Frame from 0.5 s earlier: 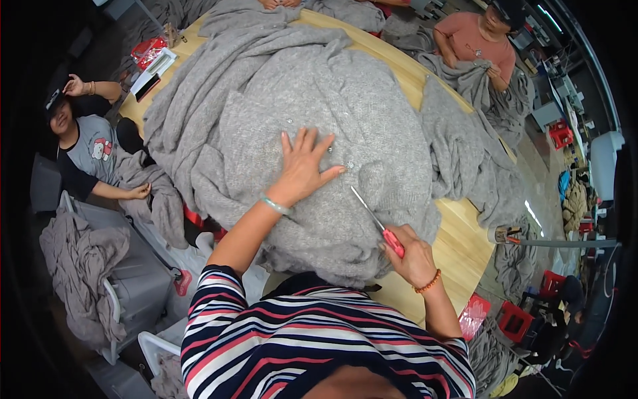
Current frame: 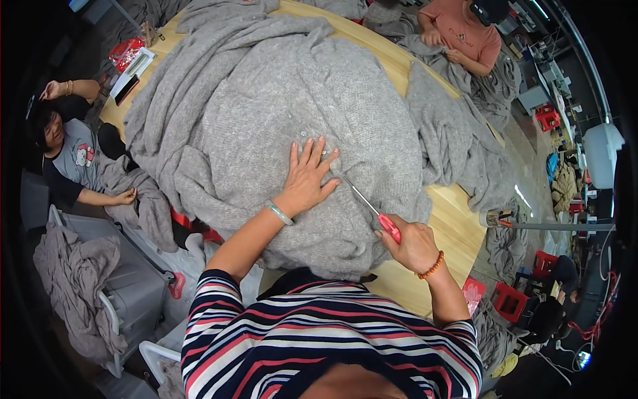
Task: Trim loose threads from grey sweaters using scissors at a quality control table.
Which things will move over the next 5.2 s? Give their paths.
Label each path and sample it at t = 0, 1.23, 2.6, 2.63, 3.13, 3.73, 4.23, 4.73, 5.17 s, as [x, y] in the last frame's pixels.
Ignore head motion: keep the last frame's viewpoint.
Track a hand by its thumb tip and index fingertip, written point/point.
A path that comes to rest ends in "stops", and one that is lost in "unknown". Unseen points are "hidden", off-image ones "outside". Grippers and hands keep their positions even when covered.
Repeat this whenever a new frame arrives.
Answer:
red-handled scissors: [377, 213] [355, 207] [414, 232] [413, 238] [419, 251] [407, 228] [373, 183] [373, 181] [369, 176]
grey knit sweater: [311, 165] [309, 169] [338, 188] [338, 194] [320, 196] [281, 196] [189, 73] [233, 115] [238, 113]
left hand: [337, 182]/[337, 152] [299, 149]/[298, 126] [336, 250]/[346, 208] [338, 249]/[351, 210] [213, 164]/[193, 138] [248, 191]/[237, 155] [124, 18]/[136, 6] [212, 109]/[212, 96] [220, 110]/[224, 108]
right hand: [382, 235]/[387, 219] [366, 228]/[369, 212] [412, 255]/[417, 240] [412, 257]/[417, 243] [418, 269]/[422, 257] [406, 248]/[411, 237] [372, 203]/[378, 194] [368, 198]/[376, 191] [365, 192]/[373, 186]

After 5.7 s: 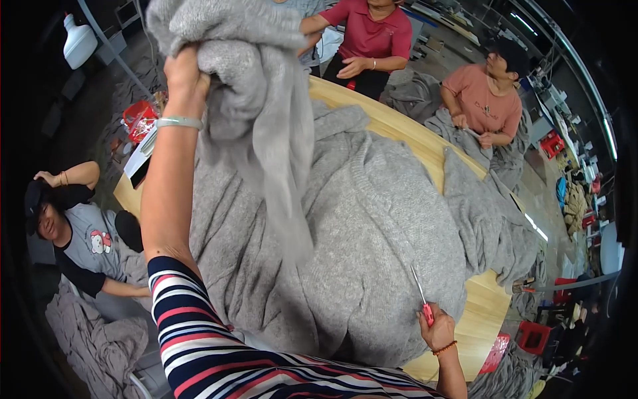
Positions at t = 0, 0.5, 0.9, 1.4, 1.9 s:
red-handled scissors: [424, 300] [421, 300] [427, 301] [412, 297] [406, 342]
grey knit sweater: [254, 95] [304, 154] [334, 98] [368, 130] [368, 130]
grey knit sweater: [369, 249] [369, 249] [369, 249] [369, 249] [389, 274]
left hand: [195, 41]/[196, 30] [286, 147]/[291, 141] [342, 104]/[327, 86] [329, 288]/[325, 261] [375, 254]/[367, 249]
right hand: [420, 315]/[427, 308] [418, 314]/[425, 308] [423, 315]/[430, 307] [416, 312]/[427, 293] [412, 354]/[412, 342]

